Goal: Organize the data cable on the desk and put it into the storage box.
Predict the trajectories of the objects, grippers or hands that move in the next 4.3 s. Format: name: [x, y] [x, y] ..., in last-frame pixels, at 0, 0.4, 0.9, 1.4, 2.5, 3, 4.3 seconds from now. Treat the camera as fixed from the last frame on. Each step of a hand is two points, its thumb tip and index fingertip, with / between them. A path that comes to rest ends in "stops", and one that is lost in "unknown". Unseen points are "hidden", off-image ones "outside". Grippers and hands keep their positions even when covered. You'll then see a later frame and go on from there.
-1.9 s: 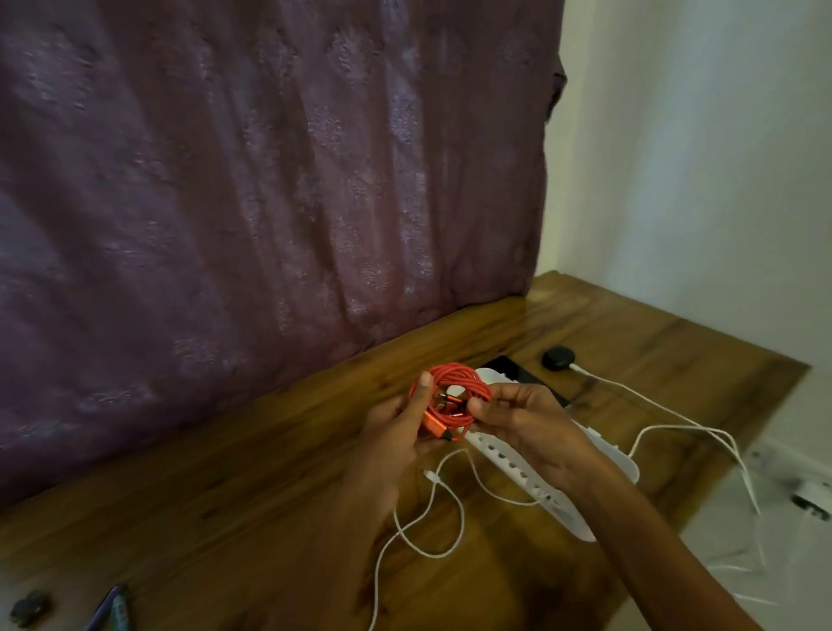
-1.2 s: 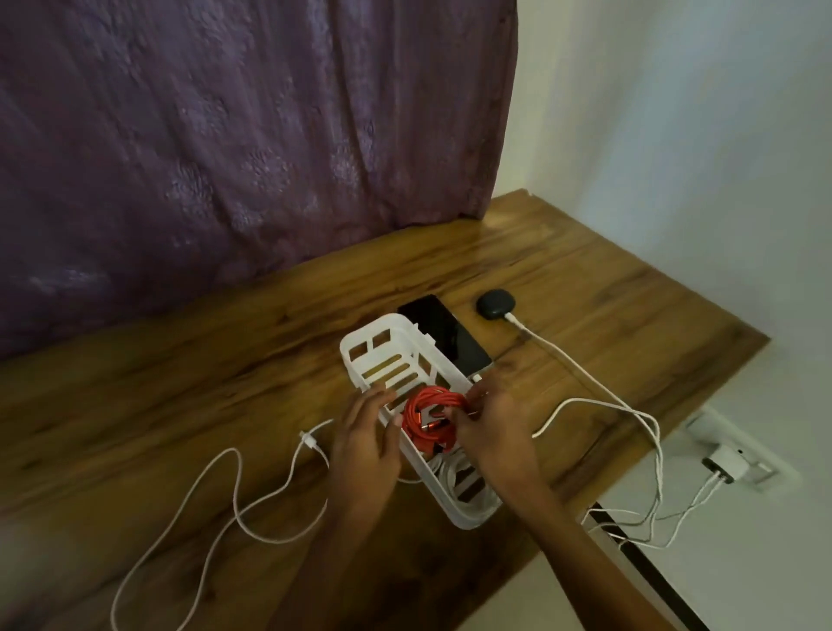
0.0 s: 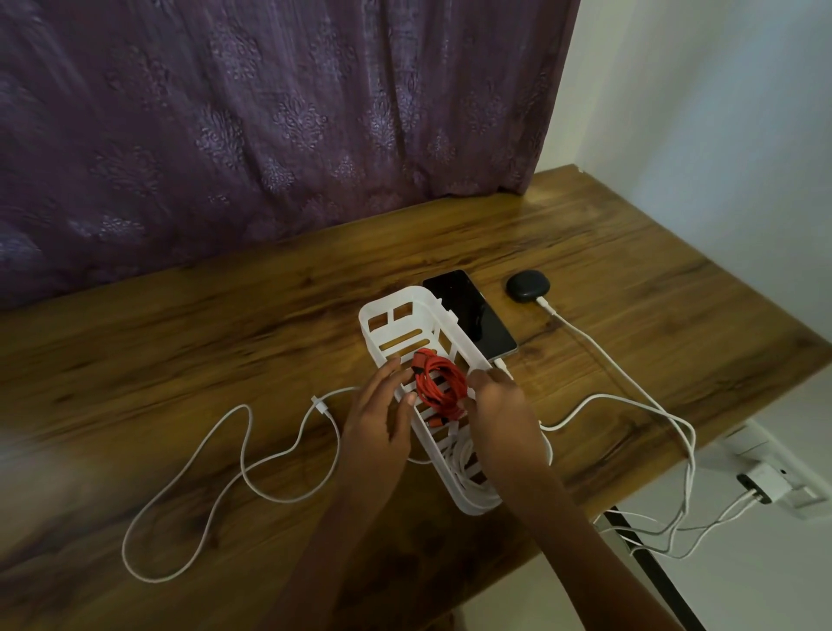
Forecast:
coiled red cable: [439, 383] [433, 385] [447, 396] [467, 397] [467, 397] [467, 397] hidden
white data cable: [244, 466] [244, 466] [244, 466] [244, 466] [68, 362] [82, 342] outside
left hand: [411, 393]/[407, 362] [411, 392]/[409, 360] [409, 394]/[411, 361] [313, 418]/[312, 388] [60, 365]/[80, 357] [118, 344]/[146, 353] outside
right hand: [455, 403]/[457, 372] [443, 433]/[438, 409] [443, 447]/[447, 415] [359, 404]/[355, 383] [146, 387]/[154, 389] [171, 290]/[171, 293] [66, 43]/[57, 38]

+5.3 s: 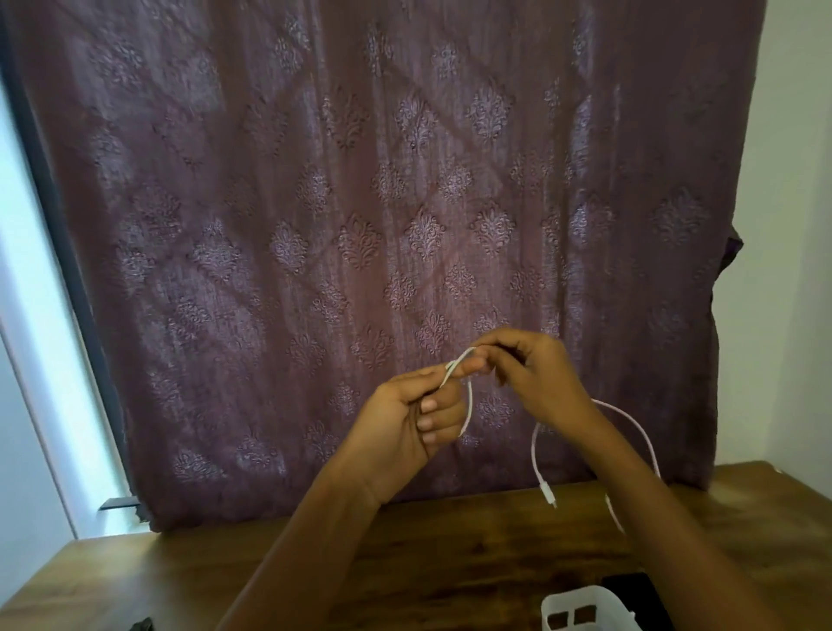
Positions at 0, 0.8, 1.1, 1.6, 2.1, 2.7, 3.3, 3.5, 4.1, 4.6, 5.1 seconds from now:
white data cable: [465, 367] [402, 408] [409, 403] [477, 425] [469, 428] [426, 425] [530, 474] [539, 465] [470, 451] [451, 449] [512, 483]
left hand: [451, 372]/[488, 367] [399, 355]/[392, 324] [430, 396]/[435, 399] [470, 423]/[516, 434] [452, 400]/[491, 393] [429, 409]/[441, 381] [517, 461]/[558, 480] [525, 445]/[561, 459] [453, 404]/[479, 391] [471, 457]/[478, 458] [481, 482]/[520, 487]
right hand: [478, 346]/[466, 352] [430, 493]/[415, 454] [475, 449]/[456, 445] [499, 376]/[504, 389] [487, 420]/[481, 435] [478, 511]/[451, 512] [569, 413]/[538, 418] [555, 386]/[531, 384] [493, 513]/[470, 488] [518, 507]/[475, 463] [581, 392]/[585, 385]

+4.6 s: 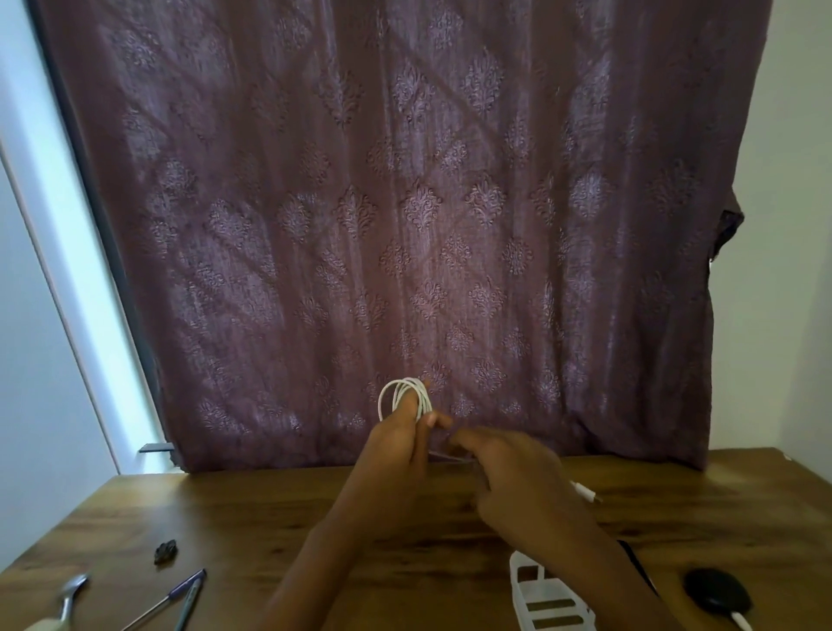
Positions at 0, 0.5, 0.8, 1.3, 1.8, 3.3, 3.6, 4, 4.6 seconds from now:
white data cable: [407, 399] [456, 430] [434, 415] [430, 427] [449, 425] [467, 423] [467, 429] [460, 420] [467, 429]
left hand: [431, 410]/[440, 412] [433, 431]/[470, 438] [421, 412]/[457, 411] [429, 428]/[459, 431] [449, 424]/[467, 436] [439, 395]/[464, 408] [441, 399]/[475, 400] [427, 390]/[450, 422] [427, 395]/[458, 398]
right hand: [469, 456]/[434, 416] [535, 354]/[533, 346] [503, 389]/[490, 359] [453, 440]/[445, 410] [451, 416]/[451, 420] [474, 405]/[463, 409] [476, 418]/[454, 423] [475, 419]/[495, 403] [484, 410]/[492, 438]

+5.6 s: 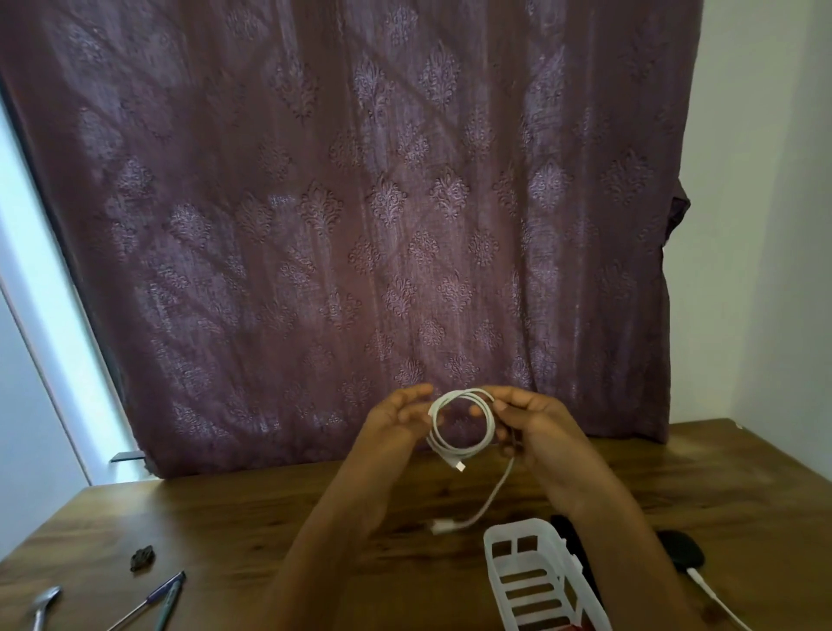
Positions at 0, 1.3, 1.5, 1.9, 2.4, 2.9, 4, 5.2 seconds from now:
white data cable: [460, 423] [468, 420] [467, 418] [451, 403] [453, 411] [454, 407] [481, 447] [465, 446]
left hand: [432, 414]/[443, 394] [446, 400]/[456, 382] [445, 398]/[454, 379] [436, 386]/[439, 366] [436, 392]/[437, 367] [426, 405]/[432, 387] [471, 420]/[482, 408] [447, 419]/[477, 399]
right hand: [490, 405]/[463, 398] [479, 409]/[461, 394] [484, 411]/[481, 388] [469, 404]/[471, 400] [487, 387]/[501, 420] [492, 398]/[470, 424] [490, 400]/[496, 399] [477, 434]/[467, 399]

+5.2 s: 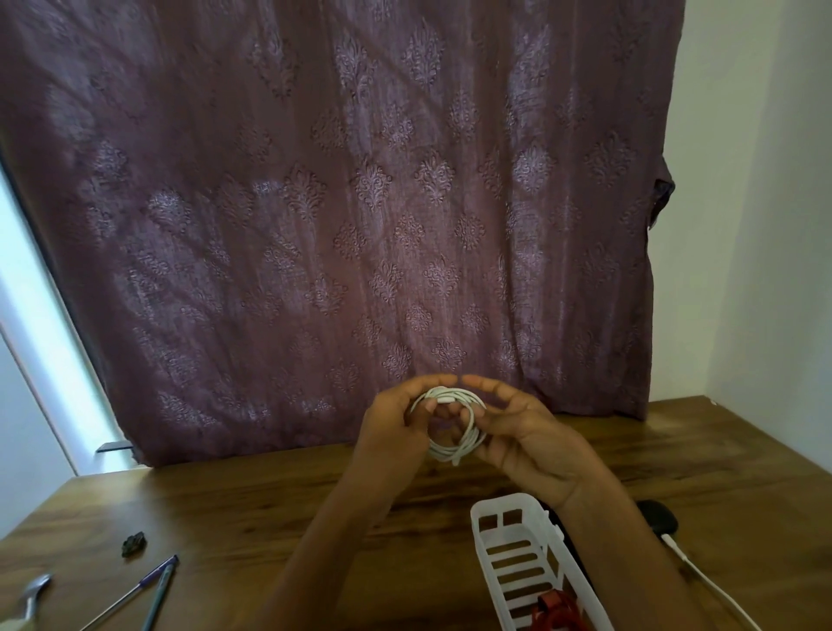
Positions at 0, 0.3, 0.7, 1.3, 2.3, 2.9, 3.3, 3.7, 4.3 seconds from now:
white data cable: [450, 423] [441, 417] [444, 429] [449, 427] [432, 406] [438, 408] [454, 427] stops
left hand: [433, 397]/[461, 378] [427, 393]/[440, 371] [427, 403]/[441, 386] [428, 401]/[440, 382] [415, 385]/[418, 362] [427, 389]/[432, 367] [456, 402]/[465, 377] [446, 388]/[460, 373] [450, 398]/[457, 379]
right hand: [461, 411]/[452, 378] [459, 406]/[468, 387] [464, 409]/[468, 392] [453, 421]/[458, 388] [451, 397]/[436, 399] [463, 385]/[473, 400] [462, 398]/[458, 397] [480, 387]/[463, 386] [470, 416]/[477, 391]

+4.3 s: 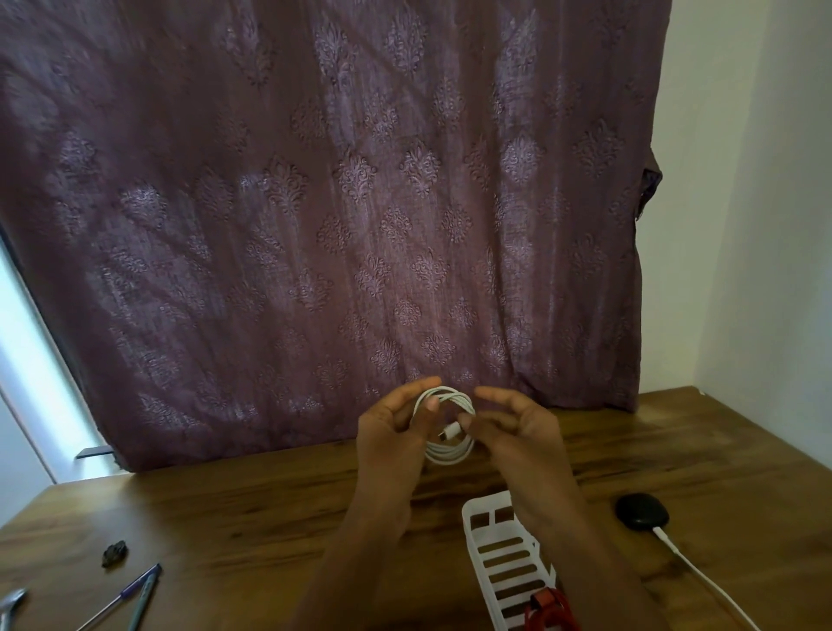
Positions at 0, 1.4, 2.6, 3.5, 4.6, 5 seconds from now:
coiled red cable: [549, 612] [549, 612] [549, 612] [561, 575] outside outside
white data cable: [445, 424] [509, 504] [488, 537] [511, 488] [788, 429] [781, 434]
white plastic storage basket: [512, 566] [512, 566] [483, 571] [513, 549] outside outside
left hand: [438, 397]/[444, 377] [485, 486]/[490, 482] [499, 588]/[469, 531] [545, 589]/[523, 527] outside outside/[817, 470]
right hand: [458, 415]/[466, 389] [534, 513]/[537, 510] [559, 545]/[556, 534] [661, 618]/[642, 590] outside outside

